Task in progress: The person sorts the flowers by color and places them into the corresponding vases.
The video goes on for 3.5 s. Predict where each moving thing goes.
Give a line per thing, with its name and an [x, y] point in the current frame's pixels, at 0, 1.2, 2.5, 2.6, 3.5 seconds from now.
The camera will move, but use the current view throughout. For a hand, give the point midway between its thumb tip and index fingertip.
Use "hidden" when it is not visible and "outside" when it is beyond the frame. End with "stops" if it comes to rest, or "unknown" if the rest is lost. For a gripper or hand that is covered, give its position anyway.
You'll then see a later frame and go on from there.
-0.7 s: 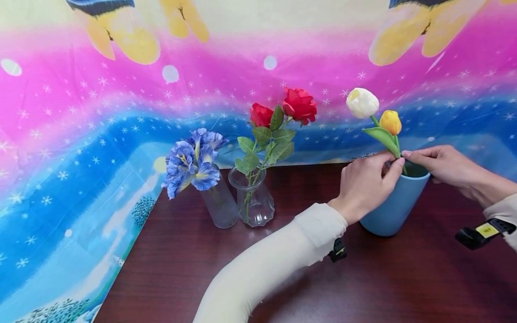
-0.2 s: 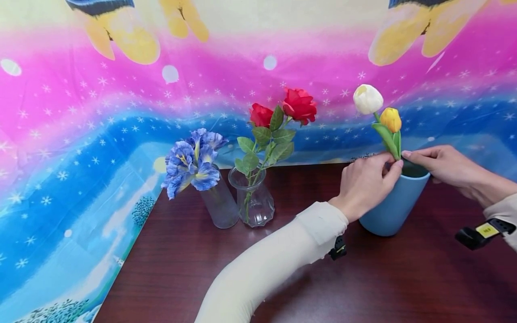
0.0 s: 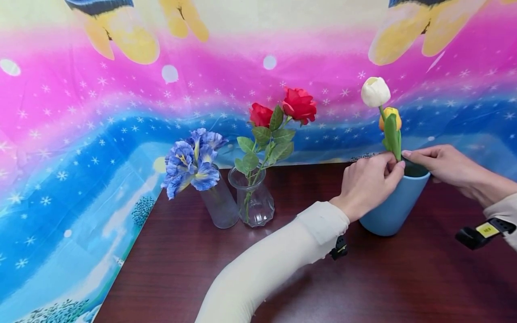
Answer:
white tulip: [376, 95] [391, 146] stops
left hand: [403, 170] [403, 176] [383, 184] [378, 185] [359, 191]

